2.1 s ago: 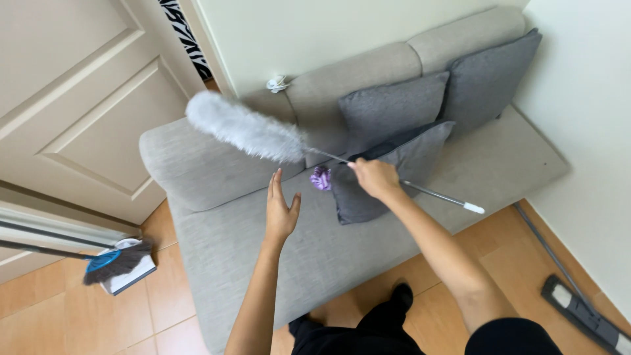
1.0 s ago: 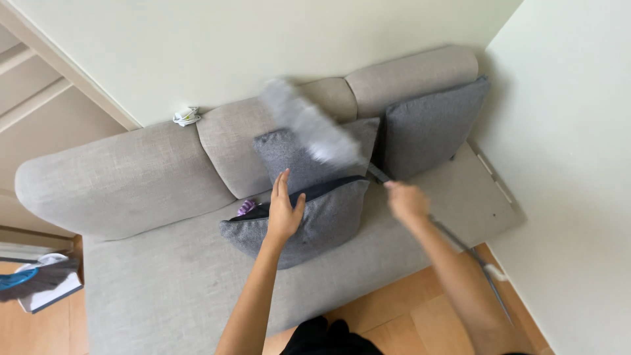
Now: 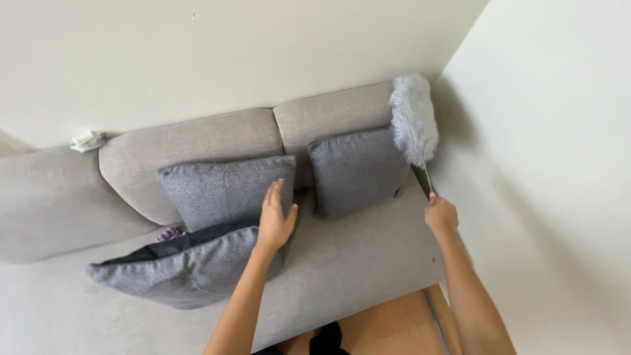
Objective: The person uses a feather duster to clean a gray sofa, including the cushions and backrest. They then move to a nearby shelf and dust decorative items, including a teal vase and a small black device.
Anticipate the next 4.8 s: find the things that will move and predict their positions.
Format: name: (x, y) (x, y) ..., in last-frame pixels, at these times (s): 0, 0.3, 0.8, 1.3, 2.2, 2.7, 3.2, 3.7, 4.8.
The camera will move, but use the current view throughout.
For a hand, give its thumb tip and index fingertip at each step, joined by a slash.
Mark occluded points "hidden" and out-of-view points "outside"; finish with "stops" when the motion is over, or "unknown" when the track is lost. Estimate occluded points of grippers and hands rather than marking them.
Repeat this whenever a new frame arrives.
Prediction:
gray feather duster: (415, 126) (296, 141) (349, 120) (186, 151) (125, 180) (16, 201) (113, 179) outside (283, 120)
left hand: (293, 205)/(277, 180) (309, 203)/(289, 178) (229, 239)/(199, 220) (158, 248)/(123, 230) (76, 281)/(44, 261) (23, 279)/outside outside outside (149, 236)/(137, 208)
right hand: (431, 194)/(432, 206) (346, 208)/(348, 214) (399, 179)/(402, 192) (265, 197)/(278, 205) (204, 228)/(221, 234) (107, 249)/(129, 254) (172, 249)/(191, 252) (69, 279)/(81, 281) (303, 199)/(310, 212)

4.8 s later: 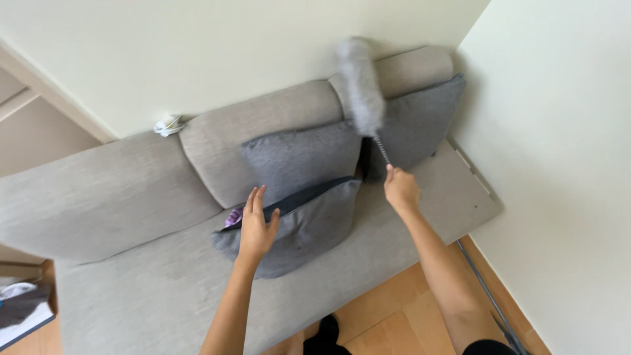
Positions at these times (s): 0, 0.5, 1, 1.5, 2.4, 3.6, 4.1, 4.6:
gray feather duster: (364, 95) (416, 70) (418, 101) (312, 180) (197, 288) (223, 239) (271, 240) (159, 259)
gray throw pillow with small dark spots: (299, 228) (297, 225) (290, 228) (202, 268) stops
left hand: (277, 210)/(262, 185) (309, 236)/(286, 199) (276, 244)/(268, 241) (161, 306)/(138, 294) outside outside/(182, 349) (144, 350)/(139, 330) (123, 344)/(122, 327)
right hand: (392, 165)/(394, 177) (423, 154)/(421, 168) (429, 196)/(429, 210) (341, 287)/(341, 303) outside outside outside outside

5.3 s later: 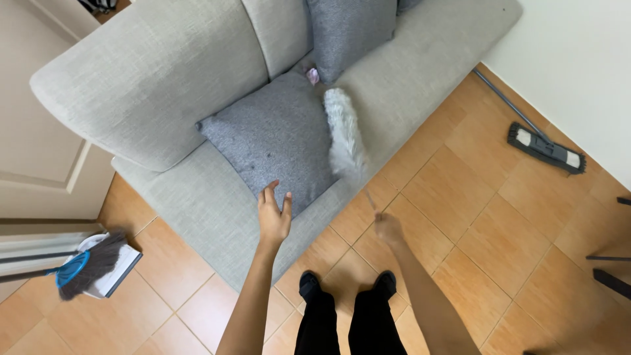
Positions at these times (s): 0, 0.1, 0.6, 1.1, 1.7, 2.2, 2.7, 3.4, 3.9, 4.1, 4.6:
gray feather duster: (345, 138) (349, 129) (232, 187) (368, 118) (411, 66) (444, 71) (358, 114) (483, 32) (467, 32) (481, 8) outside
left hand: (288, 193)/(276, 182) (281, 192)/(269, 181) (262, 195)/(251, 186) (298, 178)/(286, 169) (404, 124)/(390, 115) (405, 124)/(396, 118) (430, 70)/(422, 63) (468, 66)/(457, 63) (478, 57)/(466, 54) (468, 61)/(456, 58) (387, 63)/(374, 62)
right hand: (374, 210)/(379, 222) (376, 197)/(379, 212) (332, 217)/(341, 221) (407, 191)/(408, 202) (445, 155)/(444, 167) (478, 145)/(478, 153) (457, 153)/(461, 156) (506, 101)/(506, 113) (531, 82)/(529, 95) (531, 67)/(530, 81) (452, 50)/(455, 62)

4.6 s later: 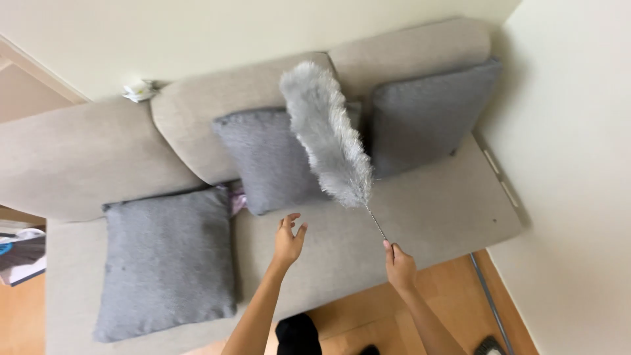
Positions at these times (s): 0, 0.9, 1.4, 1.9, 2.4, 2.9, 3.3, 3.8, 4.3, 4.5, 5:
gray feather duster: (330, 145) (379, 141) (424, 169) (382, 199) (317, 230) (356, 234) (299, 247) (372, 230) (391, 229) (371, 208) (288, 187)
gray throw pillow: (273, 160) (314, 165) (315, 238) (327, 266) (327, 266) (327, 266) (327, 266) (321, 232) (339, 231) (317, 214) (228, 208)
left hand: (305, 225)/(297, 215) (318, 194)/(304, 202) (288, 241)/(271, 231) (282, 296)/(270, 284) (303, 302)/(294, 290) (315, 306)/(308, 293) (303, 305)/(296, 293) (297, 281)/(285, 271) (325, 263)/(316, 259) (302, 240)/(298, 232) (214, 225)/(210, 227)
right hand: (386, 243)/(390, 254) (382, 252)/(381, 268) (424, 302)/(418, 314) (379, 317)/(374, 328) (364, 336)/(366, 341) (382, 321)/(383, 334) (354, 337)/(359, 348) (384, 327)/(384, 348) (368, 321)/(361, 339) (351, 312)/(346, 326) (323, 277)/(327, 292)

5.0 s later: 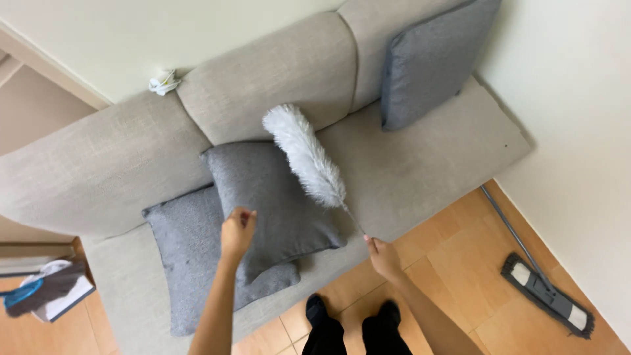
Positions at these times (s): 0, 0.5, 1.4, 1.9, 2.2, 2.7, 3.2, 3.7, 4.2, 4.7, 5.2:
gray feather duster: (310, 163) (374, 148) (402, 149) (408, 156) (366, 147) (485, 131) (395, 133) (396, 136) (467, 122) (413, 142) (410, 154)
gray throw pillow: (434, 64) (434, 64) (434, 64) (462, 59) (493, 50) (338, 153) (323, 177) (332, 174) (348, 166) (344, 180) (344, 180)
left hand: (254, 212)/(249, 216) (372, 159)/(366, 160) (387, 116)/(361, 116) (433, 87)/(421, 96) (442, 70)/(443, 83) (315, 199)/(313, 210) (319, 241)/(319, 247) (324, 237)/(309, 260) (360, 222)/(341, 224) (325, 243)/(313, 243) (336, 250)/(325, 249)
right hand: (365, 237)/(371, 251) (439, 195)/(439, 210) (468, 169)/(471, 172) (466, 187)/(469, 193) (456, 208)/(458, 215) (494, 192)/(490, 196) (460, 181)/(456, 179) (446, 196)/(448, 200) (483, 203)/(484, 216) (450, 212)/(451, 221) (447, 223)/(447, 234)

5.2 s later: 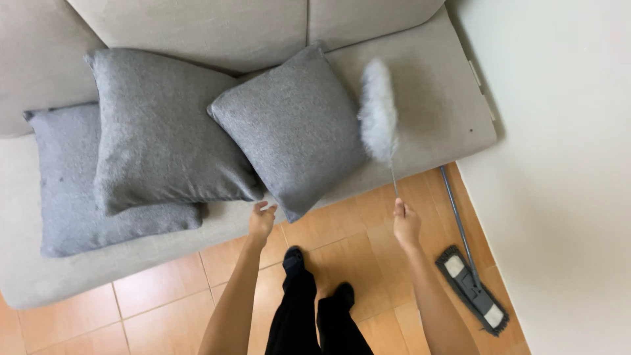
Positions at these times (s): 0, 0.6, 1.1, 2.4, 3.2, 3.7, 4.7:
gray feather duster: (379, 118) (307, 125) (267, 146) (387, 108) (444, 101) outside outside
gray throw pillow: (291, 128) (291, 128) (291, 128) (313, 114) (424, 17) (416, 14) (396, 9)
left hand: (275, 206)/(266, 203) (289, 230)/(282, 228) (307, 230)/(304, 223) (298, 137)/(283, 128) (400, 12)/outside (375, 52)/(388, 13) (270, 90)/(269, 74)
right hand: (398, 202)/(396, 213) (371, 231)/(373, 238) (367, 233)/(372, 236) (407, 183)/(407, 194) (468, 168)/(465, 171) (483, 76)/(473, 95) (354, 77)/(354, 78)

